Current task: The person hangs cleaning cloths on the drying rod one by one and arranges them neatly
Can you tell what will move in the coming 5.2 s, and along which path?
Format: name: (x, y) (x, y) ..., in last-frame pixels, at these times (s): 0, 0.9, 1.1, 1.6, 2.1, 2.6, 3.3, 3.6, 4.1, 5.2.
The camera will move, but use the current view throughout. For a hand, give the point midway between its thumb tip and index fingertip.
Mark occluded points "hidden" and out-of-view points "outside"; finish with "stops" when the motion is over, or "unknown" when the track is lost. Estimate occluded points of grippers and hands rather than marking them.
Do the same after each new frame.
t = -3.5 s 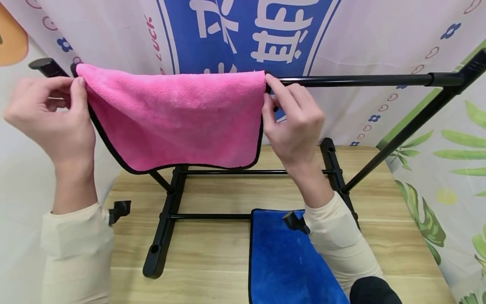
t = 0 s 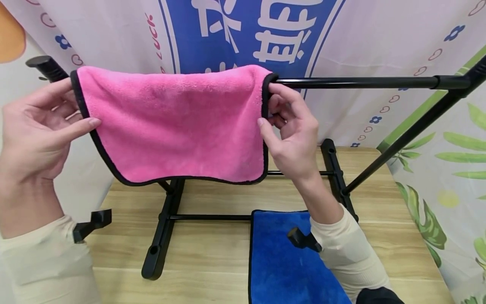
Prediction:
pink cleaning cloth: (176, 125) (181, 117) (182, 116) (182, 116) (177, 115) (171, 115) (170, 112) stops
left hand: (87, 101) (65, 83) (70, 90) (86, 102) (68, 85) (56, 79) (65, 77) (63, 76) (63, 78) (74, 108)
right hand: (258, 104) (272, 92) (273, 97) (270, 103) (269, 94) (264, 92) (259, 91) (254, 90) (251, 91) (272, 102)

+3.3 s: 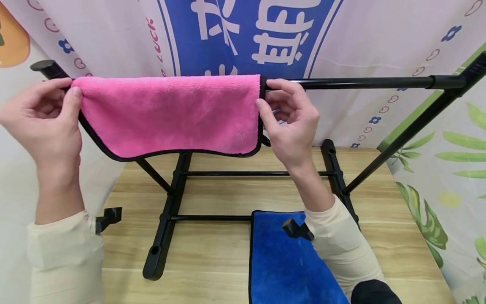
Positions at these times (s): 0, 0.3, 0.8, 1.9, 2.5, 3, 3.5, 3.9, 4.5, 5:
left hand: (68, 80) (66, 79) (66, 81) (76, 110) (110, 145) (114, 158) (122, 149) (128, 148) stops
right hand: (257, 92) (252, 92) (249, 92) (270, 103) (277, 117) (282, 133) (285, 151) (285, 169) (285, 195) (292, 217)

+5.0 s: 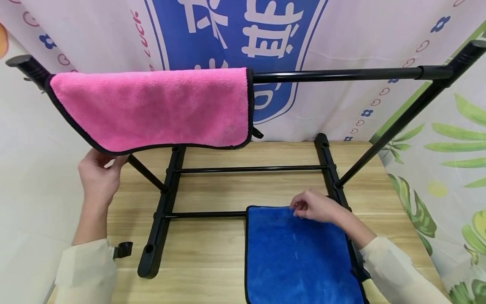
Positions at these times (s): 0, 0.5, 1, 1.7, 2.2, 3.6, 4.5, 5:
blue cleaning cloth: (301, 254) (301, 254) (301, 254) (301, 254) (300, 253) (298, 245) (296, 234) (296, 227)
right hand: (286, 212) (289, 223) (287, 226) (281, 236) (281, 235) (285, 218) (284, 208) (289, 201)

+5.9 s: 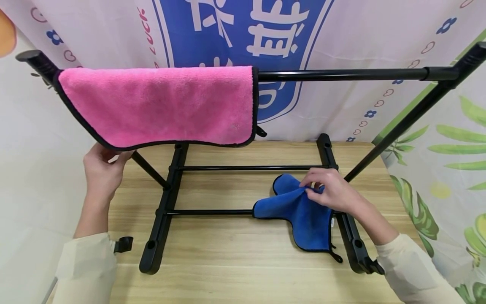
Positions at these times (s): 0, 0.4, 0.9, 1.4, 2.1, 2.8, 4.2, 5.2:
blue cleaning cloth: (305, 210) (302, 206) (303, 195) (307, 186) (316, 169) (327, 158) (346, 128) (349, 125)
left hand: (123, 146) (123, 146) (123, 145) (123, 145) (123, 146) (124, 147) (157, 154) (249, 167)
right hand: (296, 189) (299, 182) (304, 174) (313, 164) (326, 146) (346, 127) (376, 82) (379, 73)

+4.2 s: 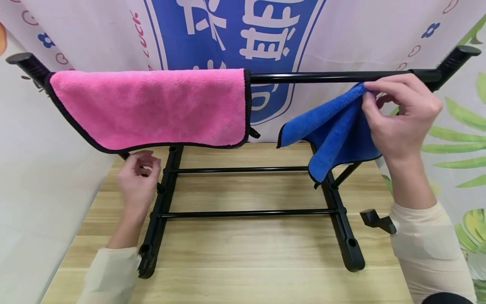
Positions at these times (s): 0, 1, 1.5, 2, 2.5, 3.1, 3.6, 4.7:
blue cleaning cloth: (336, 128) (339, 126) (342, 123) (343, 124) (341, 129) (333, 144) (321, 152) (321, 144)
left hand: (151, 157) (243, 168) (276, 144) (290, 127) (309, 106) (333, 96) (331, 96) (312, 88)
right hand: (363, 84) (366, 75) (374, 72) (373, 76) (369, 79) (343, 98) (330, 113) (330, 120)

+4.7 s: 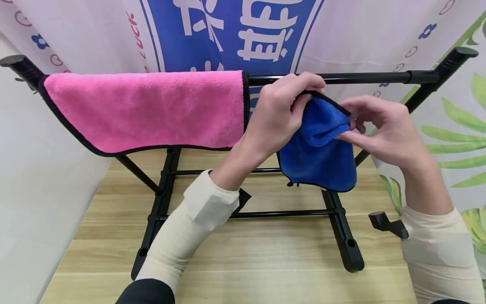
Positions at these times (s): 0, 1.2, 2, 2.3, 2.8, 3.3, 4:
blue cleaning cloth: (320, 145) (321, 142) (326, 132) (330, 129) (329, 120) (330, 112) (331, 111)
left hand: (311, 90) (297, 90) (275, 84) (268, 76) (262, 66) (264, 52) (264, 48)
right hand: (329, 122) (364, 99) unknown

